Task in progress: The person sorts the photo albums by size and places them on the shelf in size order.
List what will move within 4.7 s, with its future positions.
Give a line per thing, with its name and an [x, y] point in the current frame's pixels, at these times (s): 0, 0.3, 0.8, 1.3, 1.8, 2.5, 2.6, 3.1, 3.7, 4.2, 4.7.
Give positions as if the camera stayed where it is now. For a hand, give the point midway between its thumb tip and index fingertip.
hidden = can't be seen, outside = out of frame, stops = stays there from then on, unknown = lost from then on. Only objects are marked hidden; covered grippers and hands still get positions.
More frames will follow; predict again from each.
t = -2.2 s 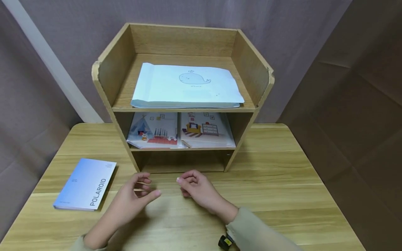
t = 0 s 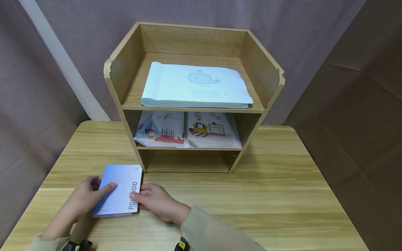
small blue Polaroid photo album: [118, 190] [116, 193] [123, 201] [140, 199] [159, 192] [173, 181] [174, 178] [176, 172] [170, 165] [167, 163] [166, 155]
left hand: [114, 180] [112, 183] [120, 191] [135, 189] [151, 185] [165, 191] [166, 190] [169, 182] [162, 176] stops
right hand: [141, 191] [139, 195] [145, 194] [159, 190] [178, 184] [193, 175] [194, 174] [194, 171] [185, 184] [183, 184] [183, 177]

